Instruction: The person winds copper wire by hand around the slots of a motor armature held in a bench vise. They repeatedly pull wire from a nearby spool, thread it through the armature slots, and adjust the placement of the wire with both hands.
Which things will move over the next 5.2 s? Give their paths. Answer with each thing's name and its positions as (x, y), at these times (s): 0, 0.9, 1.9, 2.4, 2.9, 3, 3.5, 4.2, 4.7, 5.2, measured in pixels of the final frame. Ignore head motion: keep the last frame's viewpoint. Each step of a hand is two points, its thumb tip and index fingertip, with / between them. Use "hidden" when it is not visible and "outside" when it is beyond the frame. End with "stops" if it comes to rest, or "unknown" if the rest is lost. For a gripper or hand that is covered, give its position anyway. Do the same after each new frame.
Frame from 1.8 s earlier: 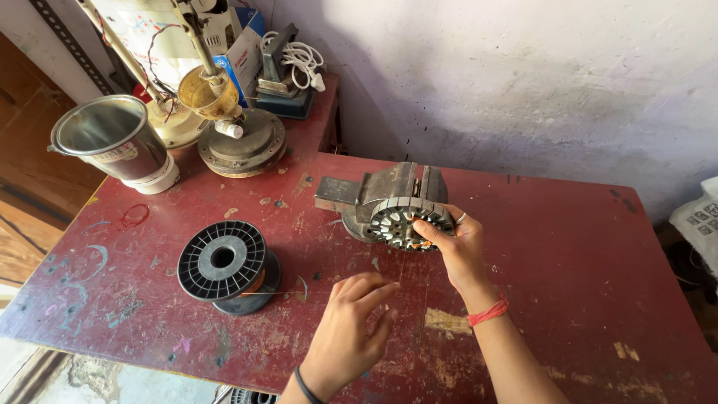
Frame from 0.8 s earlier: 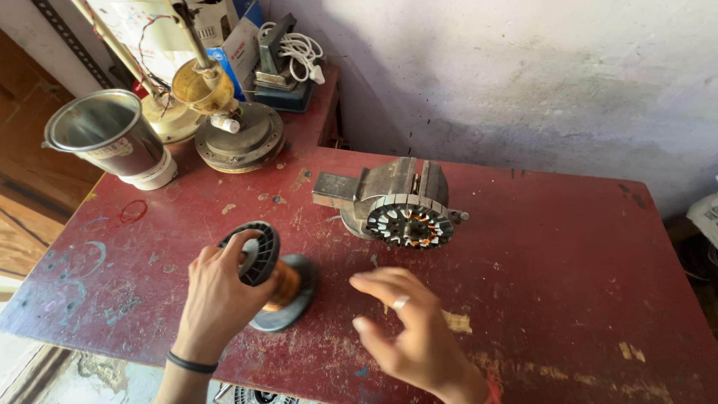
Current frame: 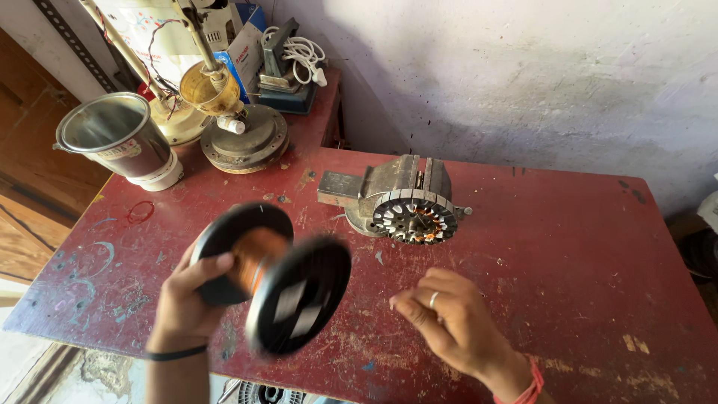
black spool of copper wire: (269, 275) (184, 249) (290, 301) stops
thin copper wire strand: hidden (479, 269) (449, 240) (433, 225) (429, 249) (424, 263) (409, 258) (420, 281) (407, 292) (429, 262)
left hand: (229, 261)/(245, 221) (178, 255)/(121, 223) (337, 282)/(307, 250) (425, 186)/(432, 160) (415, 211)/(433, 184) (419, 212)/(433, 185) (421, 214)/(430, 185) (401, 184)/(394, 189) (420, 229)/(416, 241) (415, 252)/(423, 263)
right hand: (399, 307)/(406, 318) (487, 287)/(482, 281) (484, 336)/(489, 347) (428, 234)/(447, 217) (439, 261)/(436, 261) (430, 287)/(426, 289) (406, 295)/(414, 268) (424, 336)/(417, 329) (400, 366)/(395, 357) (453, 262)/(449, 247)

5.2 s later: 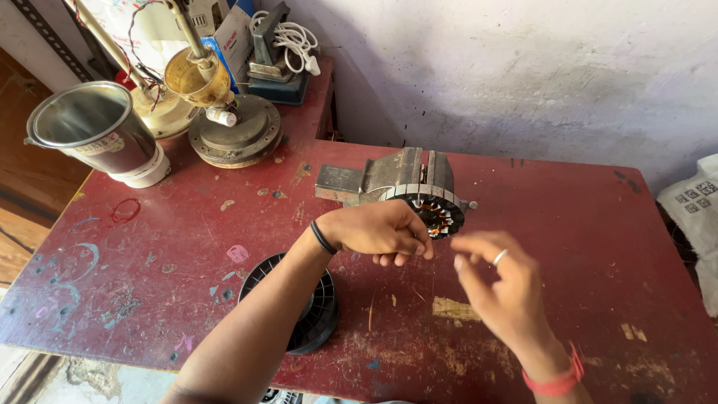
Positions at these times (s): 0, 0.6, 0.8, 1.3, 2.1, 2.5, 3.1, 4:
thin copper wire strand: (433, 258) (434, 228) (430, 208) (428, 195) (423, 200) (426, 200) (423, 202) (423, 255)
left hand: (419, 248)/(426, 260) (425, 235)/(429, 245) (429, 198)/(428, 195) (426, 186)/(407, 183) (416, 200)/(394, 196) (416, 197)/(394, 196) (416, 201)/(396, 200) (424, 231)/(398, 223)
right hand: (458, 257)/(453, 243) (434, 219)/(436, 212) (434, 213)/(439, 206) (436, 205)/(443, 185) (430, 203)/(432, 179) (432, 203)/(433, 180) (430, 208)/(428, 191) (429, 214)/(424, 194)

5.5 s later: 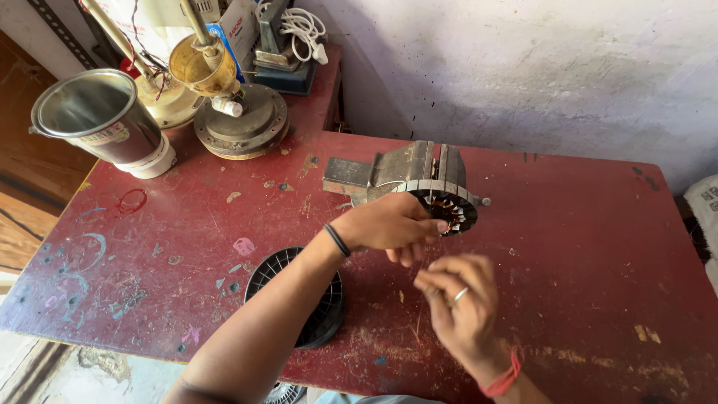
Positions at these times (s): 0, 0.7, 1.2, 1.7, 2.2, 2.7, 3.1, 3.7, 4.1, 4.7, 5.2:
thin copper wire strand: (425, 267) (433, 249) (422, 270) (445, 255) (438, 244) (452, 205) (451, 207) (447, 186) (437, 188) (432, 200) (431, 211)
left hand: (441, 222)/(424, 247) (430, 282)/(440, 292) (439, 230)/(424, 253) (437, 261)/(439, 276) (433, 293)/(432, 304) (441, 194)/(451, 212) (440, 202)/(444, 214) (436, 197)/(431, 220) (435, 201)/(422, 228) (435, 221)/(420, 245) (428, 231)/(419, 251)
right hand: (416, 280)/(425, 278) (436, 226)/(431, 212) (410, 316)/(409, 314) (471, 231)/(474, 214) (449, 223)/(448, 216) (468, 215)/(459, 212) (468, 207)/(463, 205) (460, 172)/(460, 166) (449, 169)/(447, 161) (439, 175)/(435, 169) (447, 214)/(455, 173)

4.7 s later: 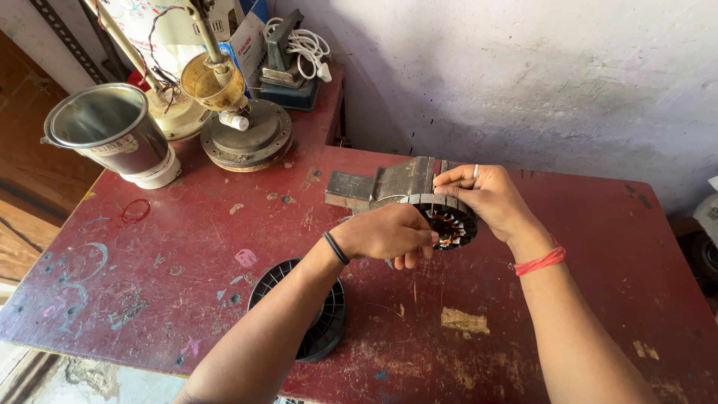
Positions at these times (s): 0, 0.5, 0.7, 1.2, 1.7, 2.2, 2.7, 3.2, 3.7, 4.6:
thin copper wire strand: (434, 213) (434, 225) (433, 228) (430, 237) (433, 254) (428, 284) (435, 301) (447, 261) (462, 224) (448, 207)
left hand: (438, 234)/(423, 258) (431, 244)/(421, 264) (431, 243)/(422, 264) (430, 254)/(419, 274) (435, 270)/(416, 290) (447, 288)/(421, 300) (454, 311)/(431, 323) (457, 308)/(435, 326) (452, 222)/(454, 232) (438, 221)/(430, 233)
right hand: (441, 189)/(437, 183) (450, 228)/(457, 187) (447, 222)/(449, 194) (440, 222)/(439, 201) (442, 226)/(439, 202) (444, 220)/(447, 204) (437, 231)/(446, 209) (452, 226)/(456, 222) (473, 229)/(470, 221) (463, 193)/(463, 187)

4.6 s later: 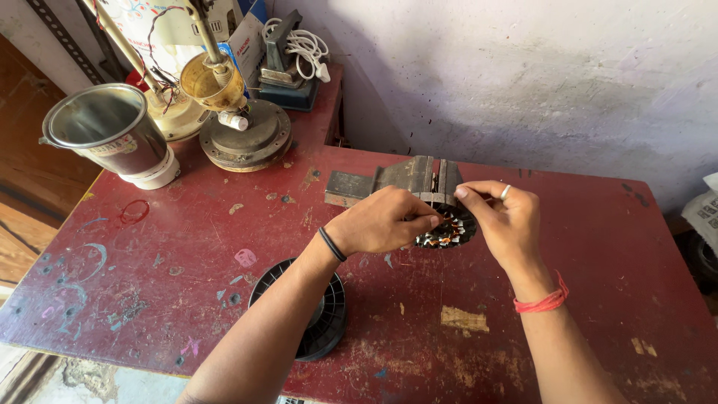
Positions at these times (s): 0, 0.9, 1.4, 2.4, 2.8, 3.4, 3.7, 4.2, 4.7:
thin copper wire strand: (447, 206) (433, 210) (431, 217) (426, 277) (429, 291) (454, 240) (456, 213) (451, 204) (448, 205)
left hand: (437, 221)/(429, 232) (433, 232)/(419, 255) (431, 249)/(416, 267) (442, 278)/(421, 292) (448, 296)/(427, 308) (458, 263)/(439, 283) (450, 206)/(438, 226) (443, 211)/(426, 227) (442, 217)/(430, 225)
right hand: (462, 193)/(461, 187) (444, 189)/(443, 186) (444, 189)/(441, 186) (446, 218)/(458, 185) (440, 223)/(458, 198) (460, 223)/(458, 216) (465, 218)/(463, 212) (466, 195)/(463, 189) (460, 191)/(462, 187)

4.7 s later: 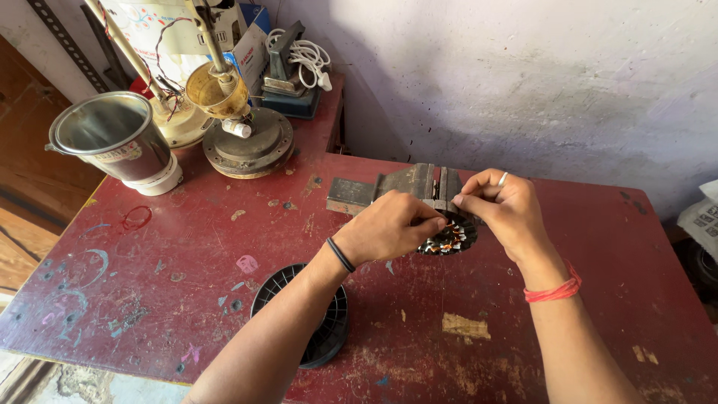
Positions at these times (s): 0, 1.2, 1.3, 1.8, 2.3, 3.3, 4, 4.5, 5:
thin copper wire strand: (449, 212) (434, 216) (434, 217) (435, 221) (436, 227) (439, 246) hidden hidden hidden
left hand: (444, 224)/(432, 232) (438, 234)/(418, 249) (437, 235)/(418, 250) (437, 244)/(426, 257) (439, 253)/(426, 266) (437, 268)/(444, 280) (447, 293)/(407, 288) (394, 137)/(396, 132) (411, 171)/(420, 168)
right hand: (460, 198)/(462, 194) (446, 196)/(449, 187) (444, 196)/(450, 186) (445, 197)/(456, 188) (442, 197)/(452, 191) (468, 224)/(467, 195) (508, 240)/(526, 215) (495, 229)/(481, 238) (494, 187)/(486, 187)

